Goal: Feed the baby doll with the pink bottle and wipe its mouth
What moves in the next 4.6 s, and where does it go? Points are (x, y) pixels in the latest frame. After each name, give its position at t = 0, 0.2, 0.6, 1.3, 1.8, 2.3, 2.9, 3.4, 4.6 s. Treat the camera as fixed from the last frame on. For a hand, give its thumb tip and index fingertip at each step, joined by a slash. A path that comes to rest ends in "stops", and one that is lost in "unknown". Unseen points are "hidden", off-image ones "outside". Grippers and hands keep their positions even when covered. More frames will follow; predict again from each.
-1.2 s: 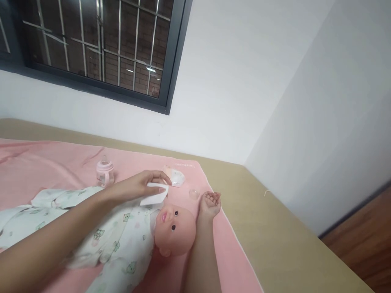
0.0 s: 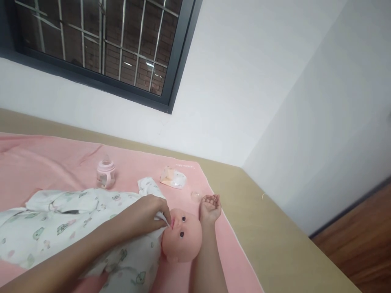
white wipe: (162, 218) (162, 216) (162, 215) (164, 214) (164, 221) (166, 225) (165, 220) (160, 222) (163, 218)
left hand: (160, 223)/(169, 229) (162, 222)/(169, 227) (162, 218)/(167, 223) (163, 214)/(172, 221) (158, 215)/(174, 223) (161, 218)/(176, 228) (161, 213)/(176, 221) (159, 222)/(169, 231) (165, 215)/(172, 221)

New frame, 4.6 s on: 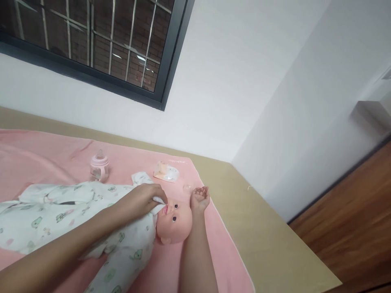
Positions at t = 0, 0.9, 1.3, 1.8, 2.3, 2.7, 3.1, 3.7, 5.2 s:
white wipe: (158, 205) (161, 209) (158, 205) (155, 209) (156, 206) (157, 205) (160, 209) (162, 210) (178, 172)
left hand: (159, 202)/(166, 207) (154, 204)/(167, 211) (150, 201)/(165, 208) (149, 207)/(161, 217) (151, 204)/(162, 212) (152, 202)/(165, 208) (154, 204)/(168, 210) (156, 205)/(169, 211) (92, 142)/(97, 139)
right hand: (206, 190)/(206, 190) (206, 190)/(206, 189) (206, 191)/(206, 189) (206, 191)/(206, 189) (206, 191)/(206, 190) (206, 191)/(206, 190) (206, 191)/(206, 190) (206, 190)/(206, 190) (180, 177)/(180, 175)

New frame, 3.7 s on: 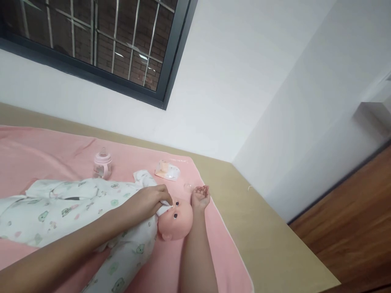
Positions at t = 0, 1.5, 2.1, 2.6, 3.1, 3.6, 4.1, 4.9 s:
white wipe: (163, 208) (179, 170) (168, 167) (167, 175) (167, 175) (167, 175) (167, 175) hidden
pink baby bottle: (103, 164) (103, 164) (103, 164) (103, 164) (103, 161) (104, 157) (137, 171) (156, 173)
clear bottle cap: (188, 187) (188, 187) (188, 185) (188, 183) (188, 187) (189, 187) (165, 158) (174, 159)
left hand: (158, 202)/(171, 208) (97, 139)/(101, 136) (93, 152)/(91, 145) (100, 167)/(101, 150) unknown
right hand: (207, 189)/(206, 189) (181, 175)/(181, 174) (169, 169)/(169, 164) (191, 178)/(190, 176) (188, 191)/(193, 180) (188, 190)/(192, 181) (163, 167)/(175, 149) (162, 171)/(181, 147)

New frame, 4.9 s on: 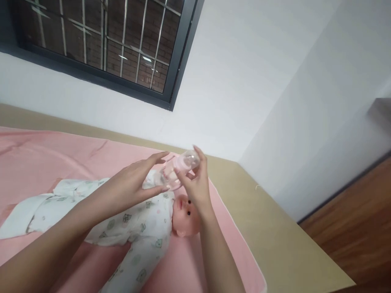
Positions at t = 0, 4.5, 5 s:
pink baby bottle: (172, 173) (203, 181) (204, 180)
clear bottle cap: (190, 160) (210, 173) (210, 173)
right hand: (178, 171)/(195, 148) (205, 175)/(213, 166) (204, 176)/(212, 170)

